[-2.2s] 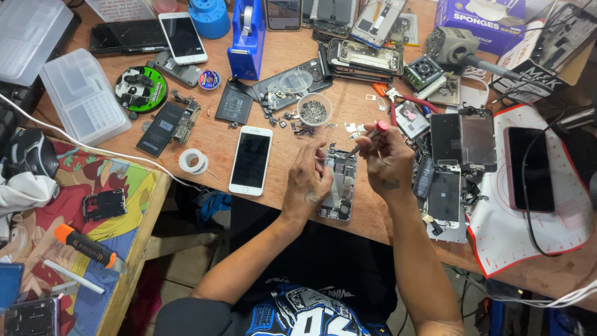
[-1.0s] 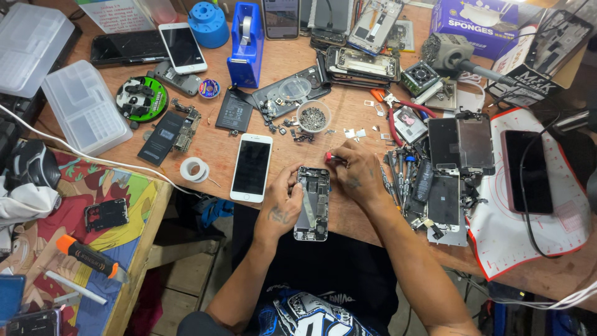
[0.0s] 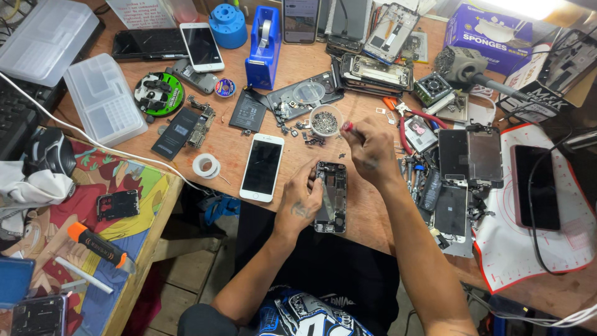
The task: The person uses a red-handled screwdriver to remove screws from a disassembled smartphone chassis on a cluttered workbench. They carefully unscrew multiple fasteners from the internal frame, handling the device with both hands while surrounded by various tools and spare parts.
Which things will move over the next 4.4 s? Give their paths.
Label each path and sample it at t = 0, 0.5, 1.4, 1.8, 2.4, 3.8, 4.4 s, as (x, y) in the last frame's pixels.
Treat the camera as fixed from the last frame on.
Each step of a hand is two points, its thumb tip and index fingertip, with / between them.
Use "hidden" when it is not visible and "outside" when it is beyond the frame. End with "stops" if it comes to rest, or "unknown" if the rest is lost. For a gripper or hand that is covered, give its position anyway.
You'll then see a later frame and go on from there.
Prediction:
red-handled screwdriver: (353, 131) (335, 147) (366, 116) (385, 146) (383, 143) (351, 176) (339, 188)
opened smartphone chassis: (330, 198) (335, 199) (337, 196) (339, 194) (324, 199) (296, 176) (300, 178)
left hand: (320, 179)/(317, 157) (324, 181)/(321, 160) (327, 178)/(321, 157) (330, 179)/(324, 157) (312, 173)/(317, 158) (303, 158)/(299, 152) (298, 157)/(297, 154)
right hand: (345, 132)/(348, 135) (330, 149)/(330, 141) (359, 115)/(355, 116) (371, 145)/(376, 135) (369, 145)/(399, 116) (344, 190)/(347, 180) (338, 197)/(340, 187)

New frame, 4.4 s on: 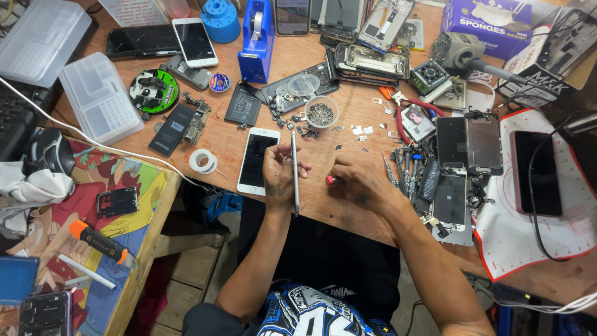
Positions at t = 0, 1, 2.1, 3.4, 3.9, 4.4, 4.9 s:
red-handled screwdriver: (334, 181) (364, 110) (359, 139) (345, 142) (350, 139) (342, 141) (343, 138)
opened smartphone chassis: (295, 173) (329, 186) (338, 186) stops
left hand: (291, 152)/(290, 149) (314, 159)/(317, 146) (336, 173)/(327, 146) stops
right hand: (333, 191)/(334, 180) (349, 111)/(350, 115) (344, 144)/(358, 115) (332, 147)/(339, 118) (341, 142)/(347, 118) (340, 146)/(340, 129) (342, 139)/(345, 117)

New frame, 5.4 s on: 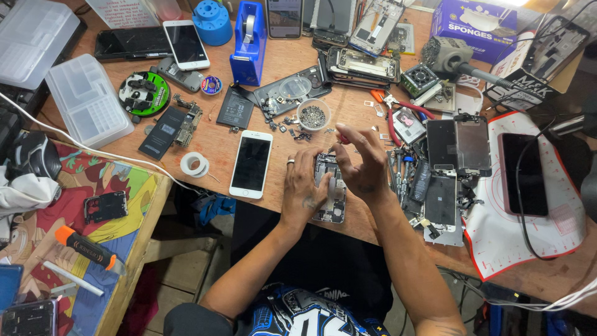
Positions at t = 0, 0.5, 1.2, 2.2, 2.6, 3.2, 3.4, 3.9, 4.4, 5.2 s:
red-handled screwdriver: (340, 141) (338, 144) (341, 140) (348, 139) (354, 134) (352, 137) (341, 141) (337, 141) (336, 142) (330, 144)
left hand: (331, 176)/(320, 150) (326, 156)/(323, 147) (327, 160)/(327, 156) (328, 155)/(326, 153) (315, 123)/(314, 118) (323, 161)/(318, 146) (329, 169)/(320, 153) stops
right hand: (336, 145)/(340, 125) (333, 147)/(337, 129) (335, 147)/(345, 122) (344, 143)/(358, 118) (351, 138)/(368, 114) (349, 140)/(364, 116) (338, 143)/(348, 122) (333, 144)/(341, 120) (332, 143)/(340, 122) (324, 147)/(325, 132)

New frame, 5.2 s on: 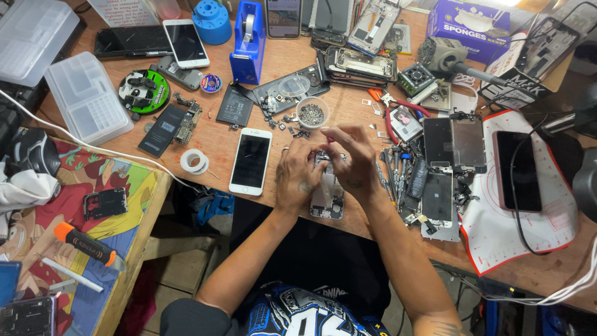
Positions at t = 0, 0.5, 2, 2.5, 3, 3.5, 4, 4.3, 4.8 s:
red-handled screwdriver: (329, 141) (334, 139) (336, 138) (336, 138) (343, 137) (354, 132) (352, 131) (341, 136) (336, 139)
left hand: (328, 164)/(318, 150) (328, 164)/(319, 149) (329, 165)/(319, 150) (329, 164)/(318, 149) (324, 154)/(320, 150) (313, 129)/(314, 128) (308, 114)/(310, 106) (325, 155)/(321, 142) (329, 163)/(319, 151)
right hand: (323, 144)/(325, 128) (330, 141)/(334, 123) (333, 140)/(337, 118) (332, 142)/(340, 121) (340, 139)/(349, 119) (354, 132)/(366, 112) (350, 131)/(362, 110) (340, 137)/(348, 116) (333, 140)/(340, 120)

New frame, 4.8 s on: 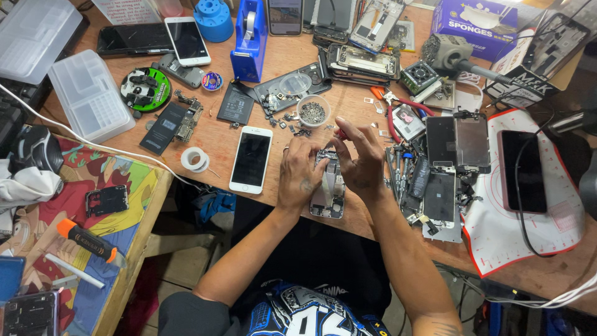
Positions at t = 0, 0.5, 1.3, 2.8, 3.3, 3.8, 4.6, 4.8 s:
red-handled screwdriver: (336, 137) (332, 141) (328, 138) (331, 141) (334, 138) (342, 136) (351, 131) (350, 131)
left hand: (330, 162)/(319, 149) (329, 162)/(319, 149) (329, 162)/(320, 148) (329, 162)/(318, 150) (328, 163)/(318, 150) (325, 155)/(319, 149) (317, 113)/(316, 109) (315, 111)/(313, 109)
right hand: (332, 139)/(340, 118) (327, 142)/(332, 122) (328, 142)/(327, 123) (328, 143)/(330, 123) (331, 143)/(339, 119) (339, 140)/(349, 117) (350, 132)/(364, 110) (350, 133)/(363, 110)

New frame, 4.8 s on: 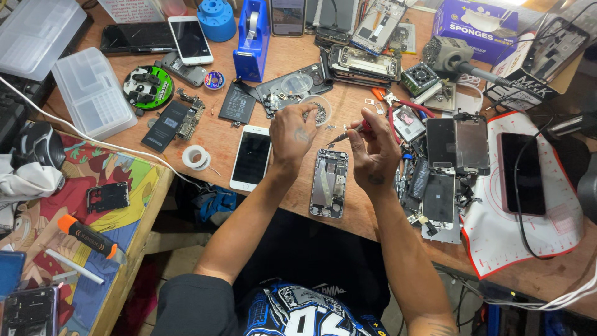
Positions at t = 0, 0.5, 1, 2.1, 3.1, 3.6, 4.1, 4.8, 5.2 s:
red-handled screwdriver: (351, 132) (350, 132) (342, 136) (332, 141) (333, 138) (333, 141) (334, 137) (346, 134) (359, 130)
left hand: (315, 112)/(314, 109) (313, 115)/(312, 101) (330, 162)/(321, 144) (329, 161)/(318, 150) (330, 161)/(319, 149) (330, 161)/(318, 151) (329, 161)/(320, 150) (325, 155)/(321, 150) (315, 125)/(315, 124)
right hand: (351, 134)/(364, 111) (349, 134)/(361, 112) (338, 139)/(346, 117) (326, 144)/(331, 127) (332, 140)/(331, 122) (328, 144)/(331, 127) (333, 139)/(337, 117) (345, 136)/(355, 114) (361, 131)/(375, 108)

